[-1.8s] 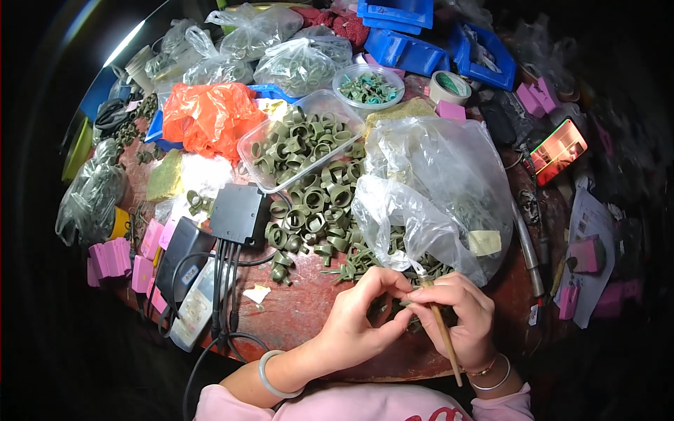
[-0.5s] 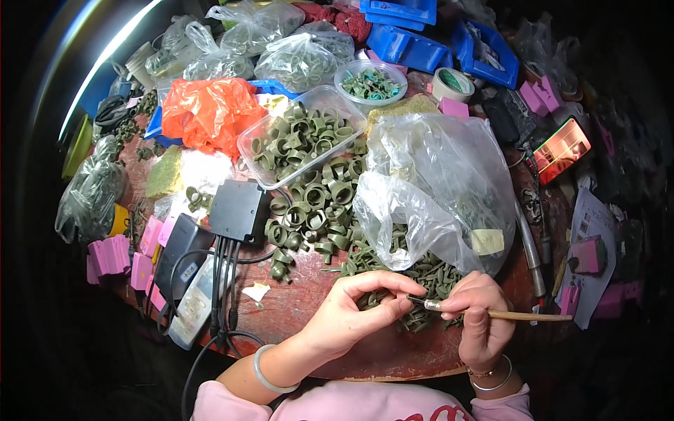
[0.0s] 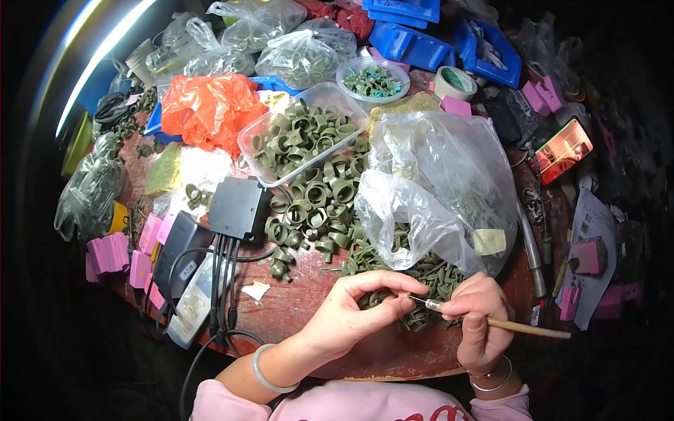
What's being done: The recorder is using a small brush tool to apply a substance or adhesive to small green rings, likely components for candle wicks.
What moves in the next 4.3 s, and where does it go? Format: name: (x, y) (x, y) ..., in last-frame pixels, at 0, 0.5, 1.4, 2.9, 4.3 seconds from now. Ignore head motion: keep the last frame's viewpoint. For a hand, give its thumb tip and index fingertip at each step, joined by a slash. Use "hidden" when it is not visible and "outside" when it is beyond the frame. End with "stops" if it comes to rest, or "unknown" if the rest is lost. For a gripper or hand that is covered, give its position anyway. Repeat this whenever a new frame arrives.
wooden-handled craft knife: (490, 320) (486, 328) (487, 332) (489, 322) (482, 337)
right hand: (468, 313)/(450, 306) (459, 322)/(446, 308) (454, 327)/(443, 315) (517, 337)/(458, 301) (447, 324)/(443, 304)

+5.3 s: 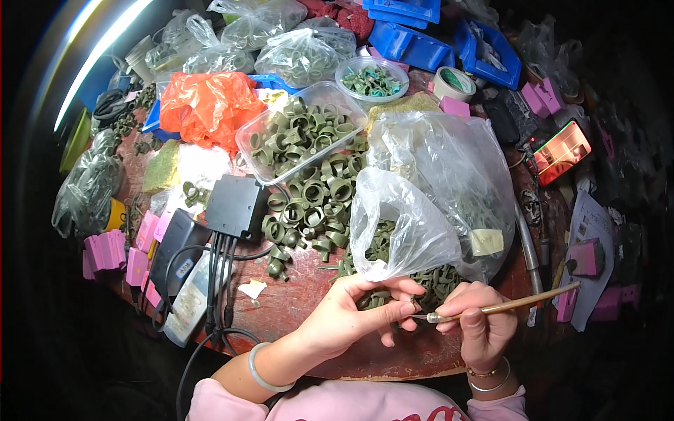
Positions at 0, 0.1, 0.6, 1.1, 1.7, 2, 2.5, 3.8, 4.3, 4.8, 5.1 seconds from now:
wooden-handled craft knife: (497, 307) (497, 311) (496, 320) (508, 302) (463, 357) (461, 361) (459, 362) (457, 310) (458, 314) (482, 318) (496, 317)
small green ring piece: (416, 305) (415, 305) (415, 304) (414, 298) (407, 297) (405, 296) (404, 294) hidden hidden hidden hidden
left hand: (407, 308)/(417, 290) (406, 307)/(417, 289) (406, 308)/(415, 288) (408, 309)/(412, 288) (401, 304)/(403, 289) (403, 304)/(402, 289) (405, 304)/(401, 289) (412, 313)/(409, 308) (418, 330)/(413, 319) (408, 317)/(402, 302) (409, 314)/(406, 293)
right hand: (468, 311)/(449, 306) (465, 312)/(448, 305) (454, 316)/(448, 303) (484, 297)/(466, 294) (421, 336)/(430, 315) (414, 342)/(423, 320) (410, 347)/(418, 325) (423, 310)/(439, 289) (424, 316)/(438, 293) (516, 319)/(455, 284) (450, 308)/(447, 298)

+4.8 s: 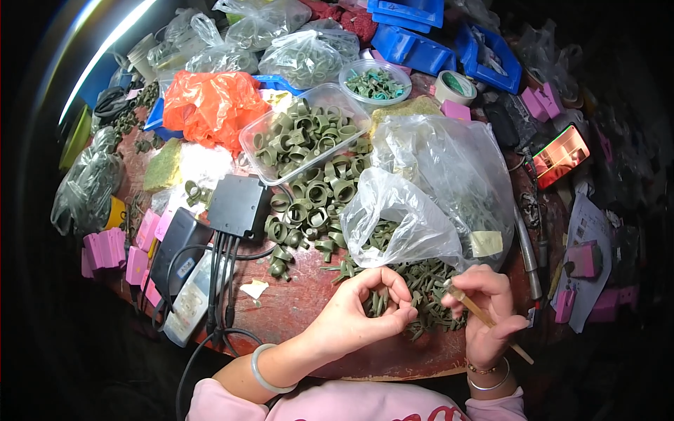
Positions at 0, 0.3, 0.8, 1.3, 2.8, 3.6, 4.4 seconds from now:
wooden-handled craft knife: (483, 317) (496, 316) (492, 312) (492, 315) (491, 315) (484, 331) (464, 316)
left hand: (410, 317)/(404, 302) (410, 314)/(408, 294) (409, 311)/(416, 289) (409, 309)/(415, 288) (409, 306)/(420, 287) (408, 306)/(419, 292) (408, 299)/(415, 295)
right hand: (516, 318)/(456, 284) (451, 308)/(449, 298) (445, 307)/(442, 299) (455, 321)/(443, 313) (443, 310)/(442, 300) (451, 304)/(449, 291) (435, 296)/(458, 292)

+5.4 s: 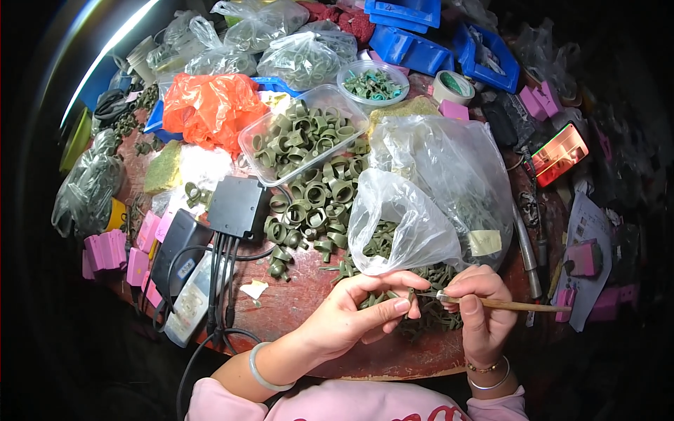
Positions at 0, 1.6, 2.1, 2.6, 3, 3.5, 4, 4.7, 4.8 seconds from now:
wooden-handled craft knife: (495, 303) (491, 325) (496, 310) (496, 317) (486, 333) (492, 321) (500, 311) (476, 300) (476, 299)
left hand: (407, 303)/(421, 281) (408, 307)/(424, 287) (408, 310)/(427, 287) (407, 309)/(425, 287) (407, 306)/(422, 287) (407, 308)/(426, 286) (407, 306)/(424, 285) (399, 289)/(393, 281) (405, 300)/(402, 280)
right hand: (463, 296)/(453, 291) (450, 311)/(449, 297) (451, 307)/(450, 293) (449, 310)/(448, 298) (437, 327)/(434, 313) (447, 313)/(446, 298) (462, 300)/(455, 288) (433, 284)/(444, 276) (433, 287)/(447, 276)

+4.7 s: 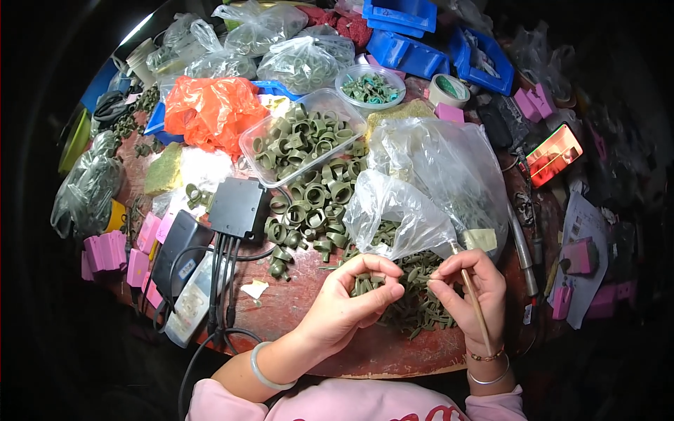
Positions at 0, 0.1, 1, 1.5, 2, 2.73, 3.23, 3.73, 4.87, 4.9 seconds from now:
wooden-handled craft knife: (473, 297) (472, 296) (496, 330) (488, 330) (481, 333) (495, 313) (492, 306) (499, 290) (430, 309) (436, 309)
small green ring piece: (419, 278) (414, 282) (409, 298) (412, 300) (408, 299) (414, 298) (415, 301) (412, 292) hidden hidden
left hand: (397, 286)/(391, 279) (403, 297)/(400, 278) (406, 300)/(411, 291) (407, 304)/(412, 296) (404, 302)/(408, 293) (414, 312)/(417, 290) (414, 312)/(418, 294) (403, 303)/(410, 286) (392, 281)/(390, 282) (397, 285)/(394, 285)
right hand: (430, 282)/(441, 274) (430, 285)/(443, 274) (460, 330)/(446, 307) (442, 318)/(437, 304) (429, 326)/(425, 311) (458, 306)/(447, 295) (455, 307)/(440, 303) (469, 286)/(450, 279) (410, 309)/(420, 292) (412, 307)/(423, 290)

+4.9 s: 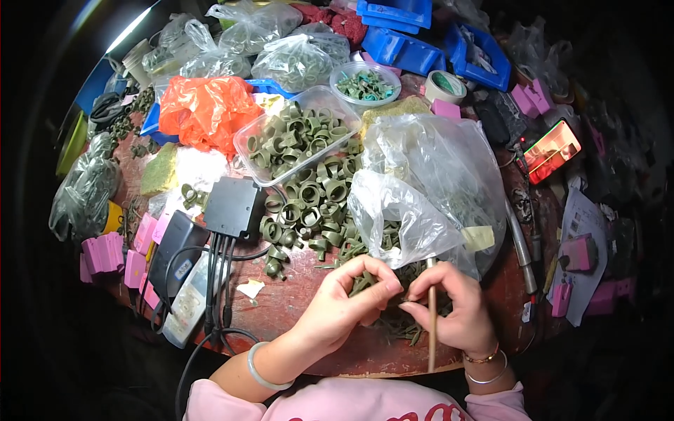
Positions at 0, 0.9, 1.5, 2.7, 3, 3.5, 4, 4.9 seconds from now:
wooden-handled craft knife: (433, 307) (492, 314) (495, 308) (494, 302) (500, 301) (492, 309) (497, 277) (461, 309)
left hand: (393, 284)/(391, 284) (403, 308)/(416, 288) (407, 312)/(425, 289) (406, 313)/(423, 286) (409, 313)/(418, 282) (409, 311)/(417, 286) (387, 285)/(387, 285) (401, 297)/(401, 289)
right hand: (409, 306)/(420, 288) (452, 305)/(447, 285) (453, 308)/(451, 299) (462, 301)/(454, 291) (474, 297)/(461, 289) (459, 307)/(452, 298) (462, 268)/(453, 272) (434, 300)/(442, 293)

